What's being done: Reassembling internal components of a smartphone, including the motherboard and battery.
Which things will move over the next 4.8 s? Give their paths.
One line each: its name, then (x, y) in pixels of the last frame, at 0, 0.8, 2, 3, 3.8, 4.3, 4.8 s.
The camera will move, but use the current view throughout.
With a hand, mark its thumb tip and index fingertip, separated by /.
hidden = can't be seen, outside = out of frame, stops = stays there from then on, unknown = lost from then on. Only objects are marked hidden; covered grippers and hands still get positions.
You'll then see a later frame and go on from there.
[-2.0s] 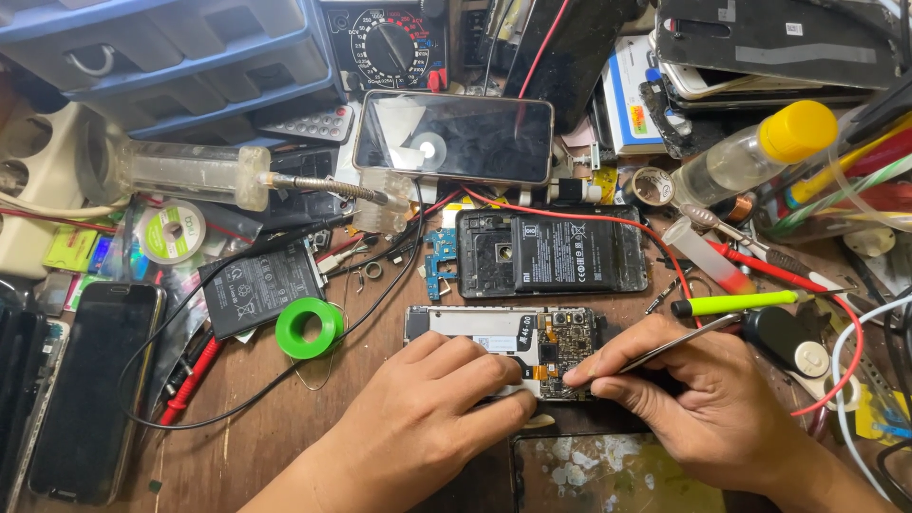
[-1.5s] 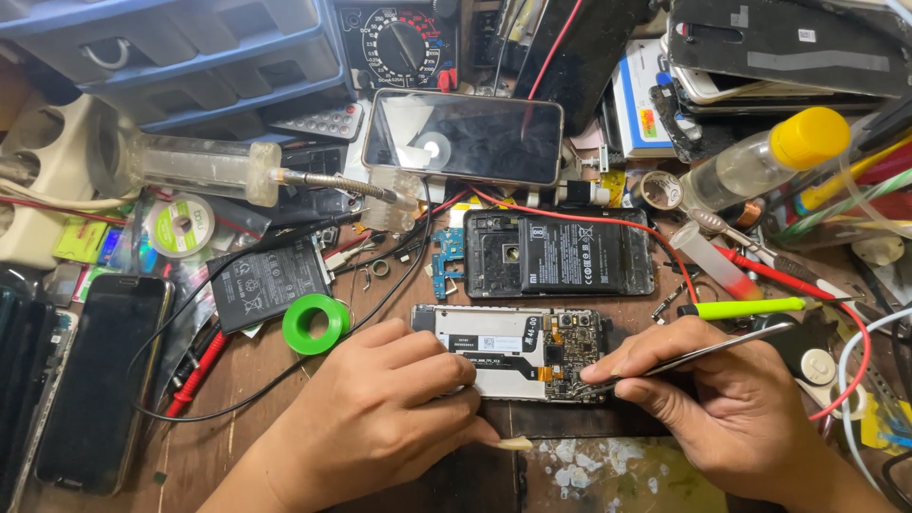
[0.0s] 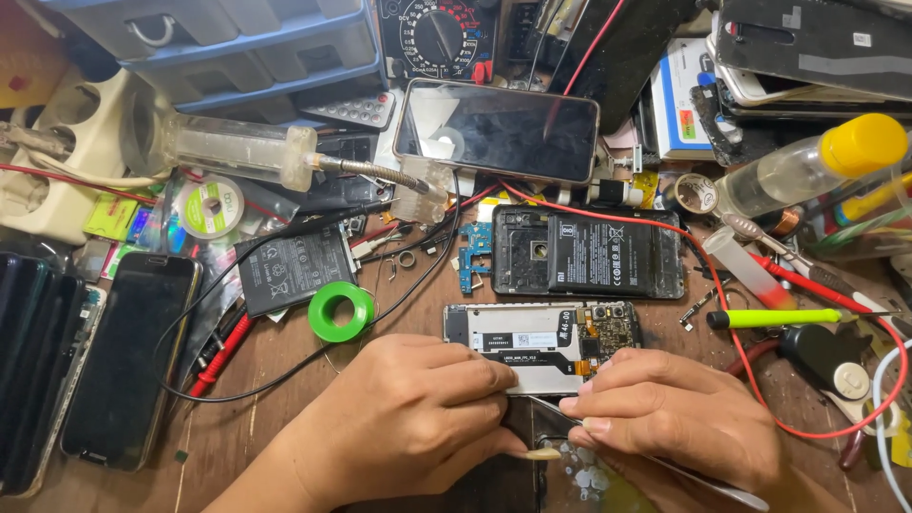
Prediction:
metal tweezers: (653, 456) (683, 428) (729, 395) (741, 362) (730, 362) (734, 364) (760, 351)
left hand: (532, 435)/(474, 426) (536, 438)/(470, 434) (537, 442)/(478, 433) (597, 451)/(601, 396) (611, 448)/(609, 392) (616, 465)/(616, 396) (615, 450)/(619, 397)
right hand: (589, 444)/(589, 440) (608, 419)/(615, 423) (635, 390)/(668, 405) (665, 379)/(666, 382) (660, 381)/(662, 384) (661, 381)/(658, 382) (683, 362)/(679, 360)

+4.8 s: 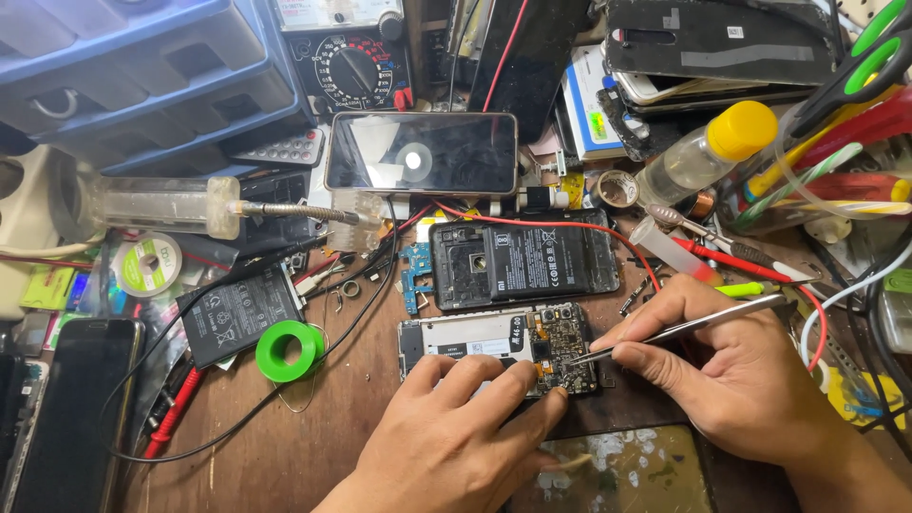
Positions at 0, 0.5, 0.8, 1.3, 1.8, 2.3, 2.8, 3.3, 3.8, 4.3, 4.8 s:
open smartphone frame with motherboard: (496, 352) (497, 355) (492, 358) (502, 353) (501, 356) (493, 357) (487, 362) (486, 368) (502, 359) (487, 342) (493, 321)
metal tweezers: (678, 331) (763, 266) (656, 279) (654, 361) (641, 369) (641, 369) (641, 369) (641, 369) (641, 369) (641, 369) hidden
left hand: (564, 445)/(561, 394) (510, 407)/(497, 341) (511, 416)/(470, 356) (502, 407)/(463, 342) (502, 420)/(467, 351) (504, 422)/(480, 362) (502, 422)/(463, 348) (500, 432)/(483, 360) (511, 454)/(483, 351) (503, 277)/(515, 264) (476, 260)/(490, 226)
right hand: (619, 350)/(617, 348) (719, 299)/(681, 313) (664, 331)/(666, 231) (661, 391)/(631, 282) (616, 366)/(606, 328) (560, 375)/(573, 303) (559, 373)/(569, 304) (572, 367)/(573, 303) (588, 328)/(583, 281) (531, 213)/(531, 183) (539, 324)/(538, 315)

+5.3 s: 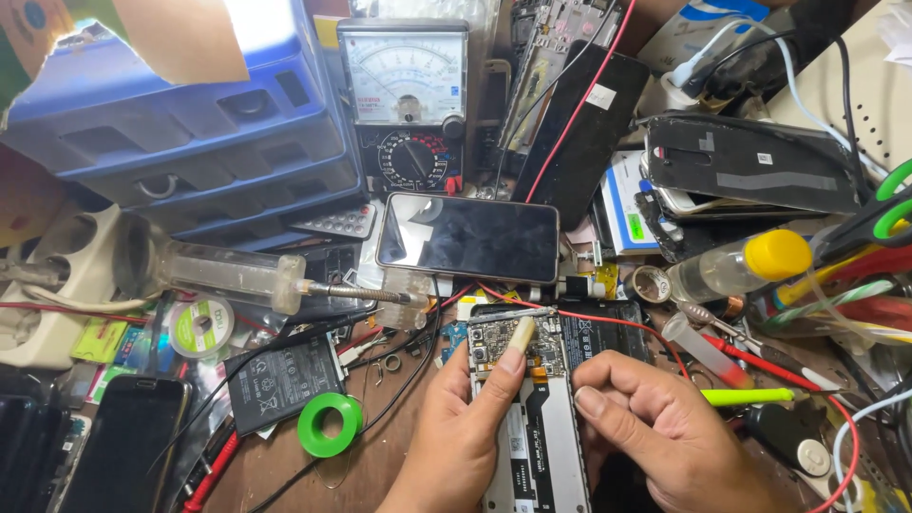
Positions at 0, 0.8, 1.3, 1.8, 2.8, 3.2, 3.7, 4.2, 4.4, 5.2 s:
open smartphone frame with motherboard: (527, 420) (532, 428) (551, 441) (552, 446) (552, 445) (555, 429) (553, 428) (551, 418) (544, 404) (550, 375)
left hand: (515, 352)/(529, 324) (498, 345)/(528, 319) (528, 365)/(559, 354) (534, 371)/(561, 372) (529, 369)/(561, 375) (502, 361)/(516, 326) (478, 379)/(574, 343) (461, 387)/(557, 330) (432, 381)/(532, 320) (435, 377)/(441, 286)
right hand: (586, 399)/(569, 413) (583, 408)/(557, 411) (599, 392)/(577, 377) (600, 402)/(576, 382) (596, 397)/(579, 387) (612, 379)/(595, 362) (611, 371)/(571, 349) (633, 363)/(616, 306) (632, 387)/(632, 319) (628, 425)/(610, 401)

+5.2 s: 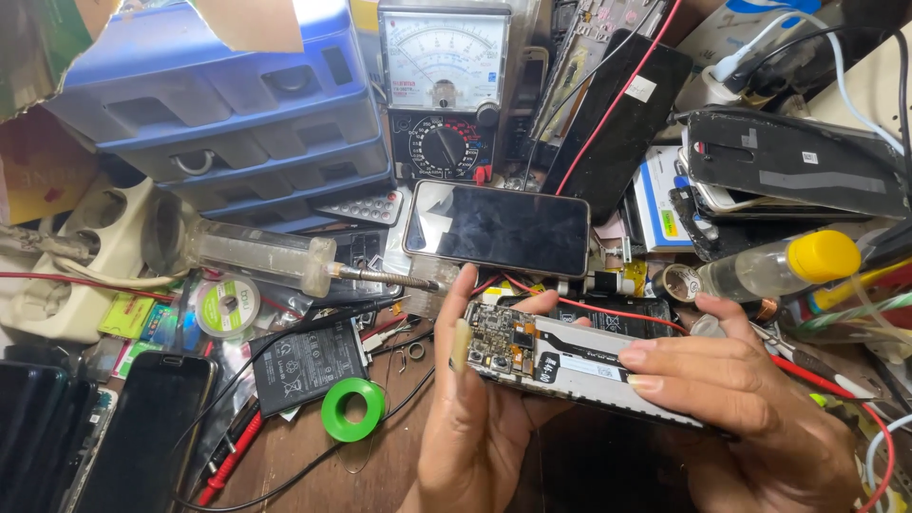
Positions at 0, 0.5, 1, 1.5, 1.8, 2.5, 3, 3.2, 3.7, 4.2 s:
open smartphone frame with motherboard: (584, 368) (591, 362) (552, 367) (463, 375) (479, 382) (504, 401) (499, 397) (499, 399) (498, 396) (509, 396)
black Mi phone battery: (610, 321) (610, 321) (610, 321) (610, 321) (610, 321) (629, 354) (629, 352) (624, 348) (632, 365) (682, 335)
left hand: (469, 364)/(470, 274) (493, 338)/(501, 303) (455, 364)/(497, 286) (357, 354)/(457, 277) (411, 354)/(487, 292) (441, 358)/(528, 315) (441, 358)/(522, 319) (446, 361)/(525, 322) (441, 358)/(525, 318) (470, 360)/(516, 298)
right hand: (664, 421)/(647, 396) (653, 372)/(644, 370) (644, 421)/(591, 403) (661, 338)/(682, 326) (615, 377)/(644, 353) (608, 383)/(638, 330) (602, 382)/(644, 332) (605, 381)/(636, 337) (635, 366)/(663, 325) (701, 356)/(724, 294)

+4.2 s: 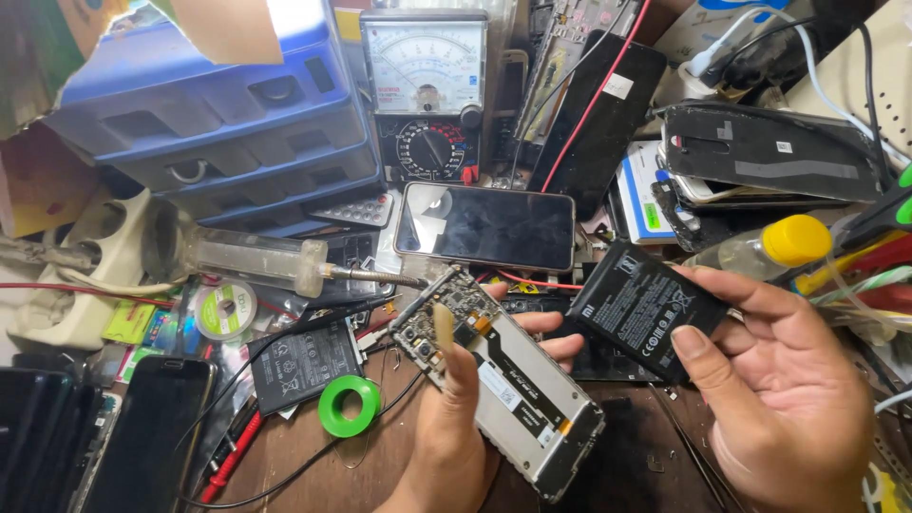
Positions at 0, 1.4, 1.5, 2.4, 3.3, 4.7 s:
open smartphone frame with motherboard: (496, 382) (510, 385) (507, 383) (560, 430) (531, 413) (417, 377)
black Mi phone battery: (646, 309) (520, 406) (520, 403) (561, 468) (539, 441) (454, 397)
left hand: (455, 346)/(503, 289) (536, 367)/(521, 306) (536, 365)/(521, 304) (603, 441)/(615, 364) (551, 387)/(562, 319) (392, 370)/(418, 286)
right hand: (682, 338)/(702, 278) (550, 426)/(550, 390) (549, 425)/(547, 385) (611, 398)/(610, 333) (668, 335)/(686, 283) (590, 368)/(606, 377)

